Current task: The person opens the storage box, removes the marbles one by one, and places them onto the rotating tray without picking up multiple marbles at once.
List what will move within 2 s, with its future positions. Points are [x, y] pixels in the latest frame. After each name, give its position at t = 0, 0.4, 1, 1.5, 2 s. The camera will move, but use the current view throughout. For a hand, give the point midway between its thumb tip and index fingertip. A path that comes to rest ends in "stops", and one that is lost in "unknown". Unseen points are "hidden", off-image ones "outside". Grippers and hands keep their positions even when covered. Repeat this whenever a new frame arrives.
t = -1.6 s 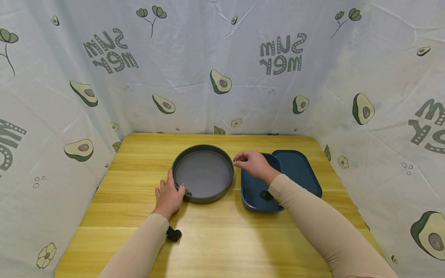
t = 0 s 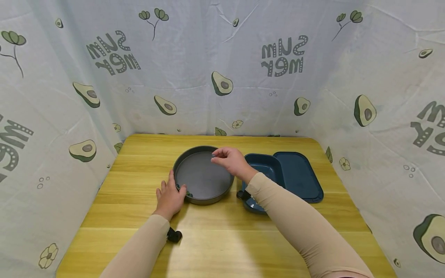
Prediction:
blue glass marble: [212, 158] [211, 159] [196, 193] [196, 193] hidden
right hand: [219, 159] [218, 160] [232, 156] [253, 168] unknown

